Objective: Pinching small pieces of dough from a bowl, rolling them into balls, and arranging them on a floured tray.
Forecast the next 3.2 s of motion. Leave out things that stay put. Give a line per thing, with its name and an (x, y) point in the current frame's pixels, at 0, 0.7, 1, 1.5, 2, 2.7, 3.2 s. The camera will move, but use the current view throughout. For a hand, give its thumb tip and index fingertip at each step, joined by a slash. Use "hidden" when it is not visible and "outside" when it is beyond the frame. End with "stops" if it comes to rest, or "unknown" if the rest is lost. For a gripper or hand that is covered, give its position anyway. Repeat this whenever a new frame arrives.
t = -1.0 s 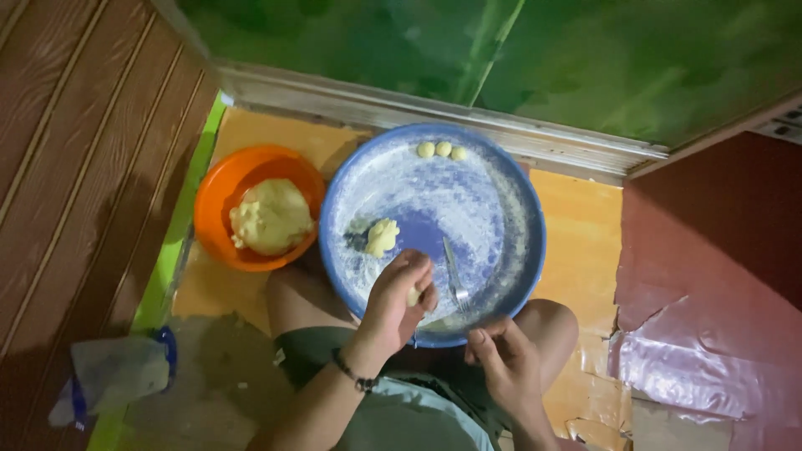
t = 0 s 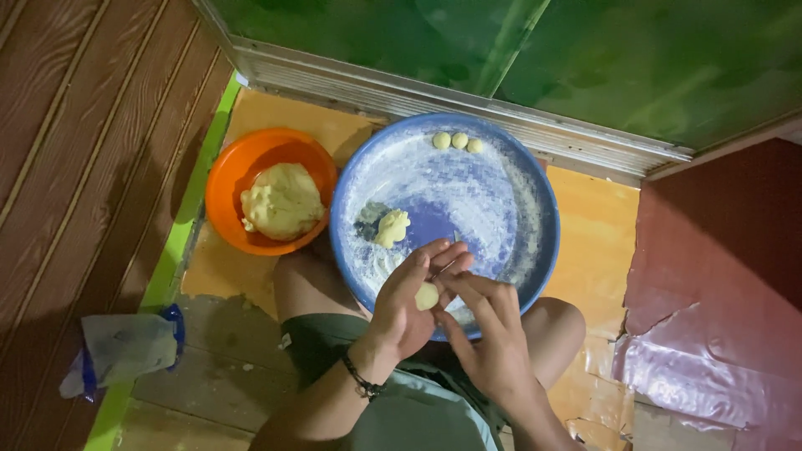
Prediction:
left hand: (422, 256)/(451, 243) (415, 255)/(436, 251) (399, 248)/(431, 242) (427, 275)/(406, 283) (412, 254)/(428, 239) (405, 242)/(450, 238) (418, 245)/(456, 237)
right hand: (439, 321)/(443, 281) (443, 320)/(441, 288) (447, 323)/(443, 298) (474, 319)/(473, 298) (470, 314)/(470, 290) (427, 322)/(425, 283) (438, 311)/(446, 276)

